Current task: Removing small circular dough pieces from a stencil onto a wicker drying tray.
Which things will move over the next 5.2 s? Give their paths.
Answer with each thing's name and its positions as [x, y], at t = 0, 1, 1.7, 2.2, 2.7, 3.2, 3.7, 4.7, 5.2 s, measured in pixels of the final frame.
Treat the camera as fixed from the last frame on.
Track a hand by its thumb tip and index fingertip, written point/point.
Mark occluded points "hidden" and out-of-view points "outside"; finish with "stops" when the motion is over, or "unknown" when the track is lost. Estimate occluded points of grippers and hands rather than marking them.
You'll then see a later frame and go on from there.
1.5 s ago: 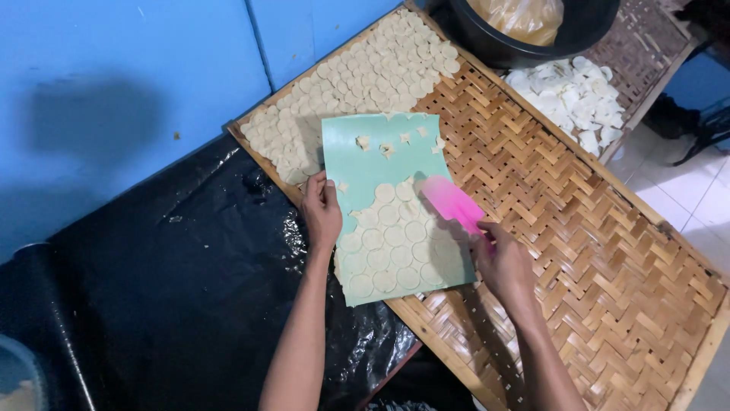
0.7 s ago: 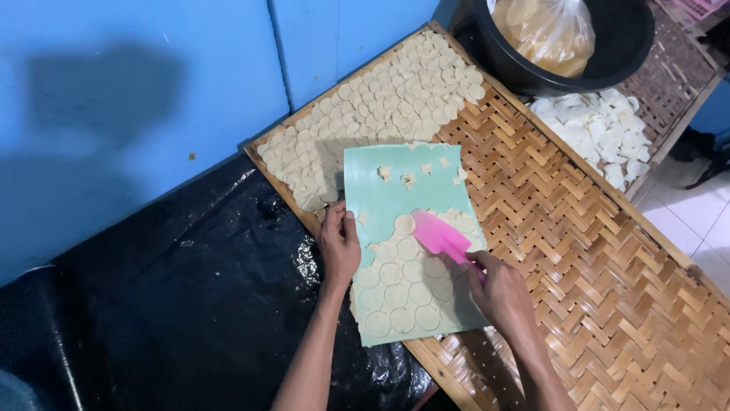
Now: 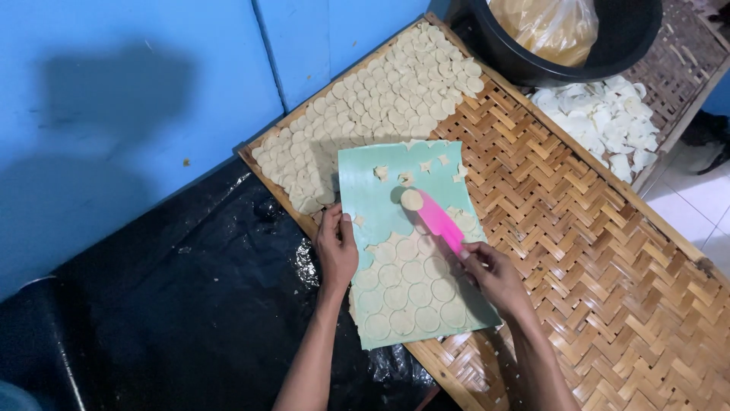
pink spatula: [441, 224] [502, 83] [502, 203] [427, 261] [420, 231] [415, 264] [404, 225] [430, 274] [436, 270]
green stencil sheet: [413, 242] [417, 237] [415, 247] [400, 235] stops
round dough piece: [412, 200] [487, 64] [483, 75] stops
left hand: [346, 216]/[348, 206] [351, 209]/[349, 198] [350, 205]/[360, 203] [330, 209]/[336, 212] stops
right hand: [463, 256]/[459, 254] [515, 114]/[522, 103] [516, 246]/[522, 230] [456, 301]/[458, 283] [445, 266]/[447, 253] [451, 296]/[450, 278] [428, 259]/[430, 245] [462, 308]/[463, 294] [465, 302]/[465, 289]

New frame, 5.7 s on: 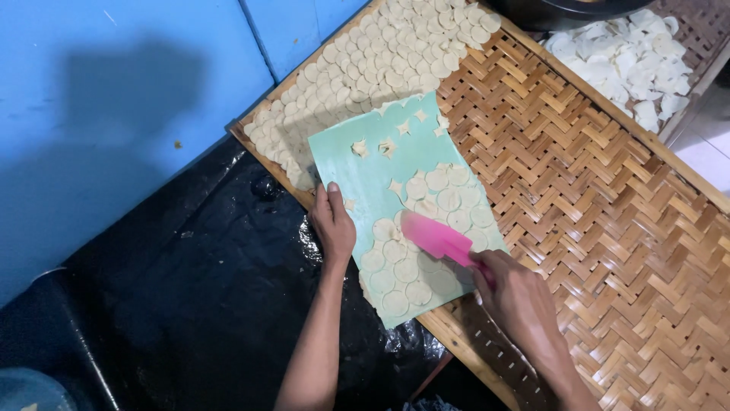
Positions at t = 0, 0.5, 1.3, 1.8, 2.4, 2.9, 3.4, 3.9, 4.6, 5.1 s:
pink spatula: [441, 240] [433, 245] [380, 206] [415, 184] [399, 137] [384, 124] [404, 111] [384, 113] [361, 158] [443, 72]
green stencil sheet: [406, 209] [407, 210] [407, 209] [407, 210] [407, 210] [412, 216] [416, 217] stops
round dough piece: hidden hidden hidden [416, 237] [393, 191] [368, 192] [365, 193] [363, 188] [371, 189] [450, 108]
left hand: [332, 184]/[339, 196] [333, 185]/[340, 190] [335, 185]/[340, 194] [334, 185]/[342, 193] [333, 186]/[338, 190] [367, 196]/[360, 190] [371, 197]/[359, 194] [369, 194]/[358, 193] [375, 196]/[367, 190] [374, 192]/[362, 178]
right hand: [476, 272]/[476, 257] [472, 271]/[468, 266] [401, 242]/[409, 234] [422, 225]/[430, 222] [401, 184]/[402, 183] [384, 173]/[384, 173] [398, 159]/[401, 160] [398, 152]/[409, 143] [391, 190]/[387, 173] [464, 106]/[461, 97]

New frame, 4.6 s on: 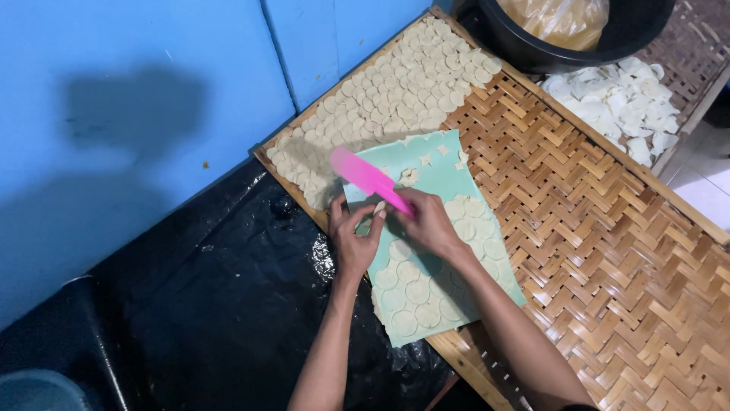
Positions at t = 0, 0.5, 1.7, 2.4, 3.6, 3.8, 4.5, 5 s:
pink spatula: [370, 179] [447, 102] [481, 169] [446, 260] [499, 128] [492, 110] [513, 130] [447, 268]
green stencil sheet: [427, 235] [426, 233] [426, 230] [419, 235] [423, 234] [426, 233] [430, 234] [414, 225]
round dough piece: [380, 208] [452, 136] hidden hidden hidden hidden hidden hidden
round dough piece: [400, 250] [400, 250] [400, 250] [400, 250] [477, 105] [471, 90] stops
left hand: [382, 214]/[375, 209] [382, 211]/[371, 197] [357, 213]/[335, 179] [353, 217]/[334, 184] [355, 214]/[335, 181] [356, 214]/[337, 181] [364, 206]/[360, 190] [345, 198]/[343, 191]
right hand: [398, 210]/[394, 193] [466, 133]/[464, 125] [509, 200]/[511, 188] [476, 293]/[477, 280] [506, 159]/[515, 151] [499, 136]/[508, 130] [526, 173]/[532, 157] [479, 301]/[479, 290]

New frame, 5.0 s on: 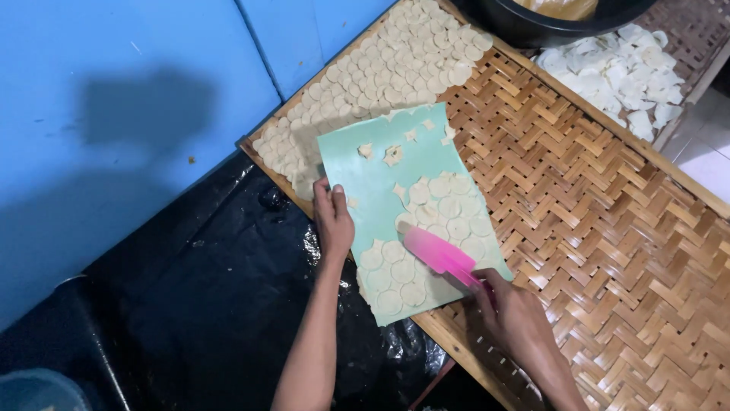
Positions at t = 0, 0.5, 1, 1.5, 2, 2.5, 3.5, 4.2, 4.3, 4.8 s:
pink spatula: [441, 255] [442, 263] [439, 264] [433, 262] [445, 240] [499, 106] [479, 160] [449, 228] [449, 226] [442, 229]
round dough piece: [394, 251] [394, 251] [394, 251] [392, 254] [411, 224] [487, 79] [479, 54] stops
right hand: [474, 286]/[475, 275] [471, 293]/[482, 294] [467, 291]/[481, 295] [460, 281]/[470, 283] [473, 265]/[476, 264] [503, 143]/[507, 129] [505, 200]/[506, 184] [486, 264]/[479, 249] [485, 256]/[480, 241] [481, 259]/[474, 242]

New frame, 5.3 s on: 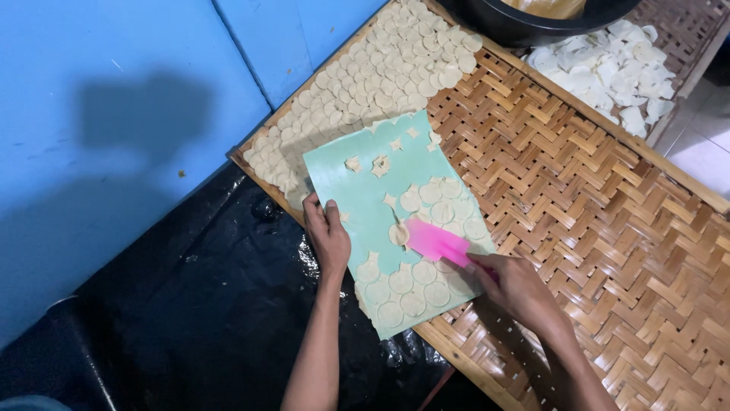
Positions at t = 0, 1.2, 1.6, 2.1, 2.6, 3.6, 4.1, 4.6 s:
pink spatula: [440, 243] [427, 195] [444, 213] [445, 213] [438, 213] [383, 180] [379, 189] [378, 182]
round dough piece: [399, 234] [400, 214] [400, 214] [400, 214] [400, 214] [396, 219] [392, 232] [380, 225]
right hand: [476, 271]/[472, 259] [460, 228]/[457, 209] [477, 242]/[482, 230] [481, 242]/[480, 230] [474, 236]/[471, 224] [399, 215]/[411, 213] [401, 228]/[405, 222] [397, 224]/[408, 202]

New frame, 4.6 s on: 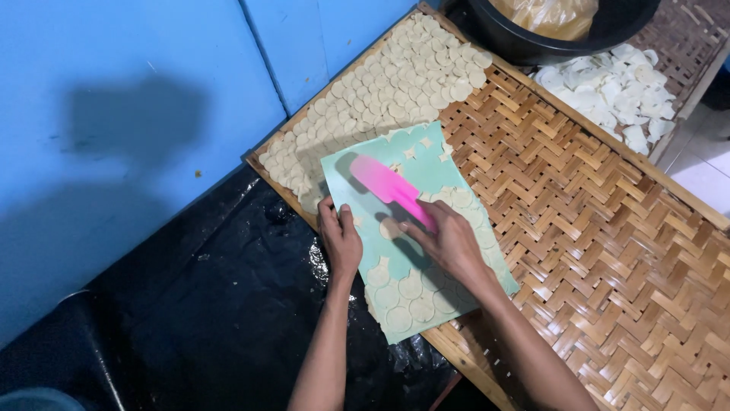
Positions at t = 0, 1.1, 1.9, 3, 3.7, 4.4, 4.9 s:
pink spatula: [389, 186] [433, 216] [426, 214] [437, 216] [442, 218] [436, 213] [487, 149]
round dough piece: [390, 228] [395, 208] [392, 216] [392, 216] [392, 216] [400, 195] [463, 124]
right hand: [408, 228]/[418, 206] [464, 248]/[462, 233] [462, 251]/[455, 228] [466, 250]/[464, 233] [473, 247]/[478, 234] [463, 245]/[457, 243] [501, 187]/[499, 182]

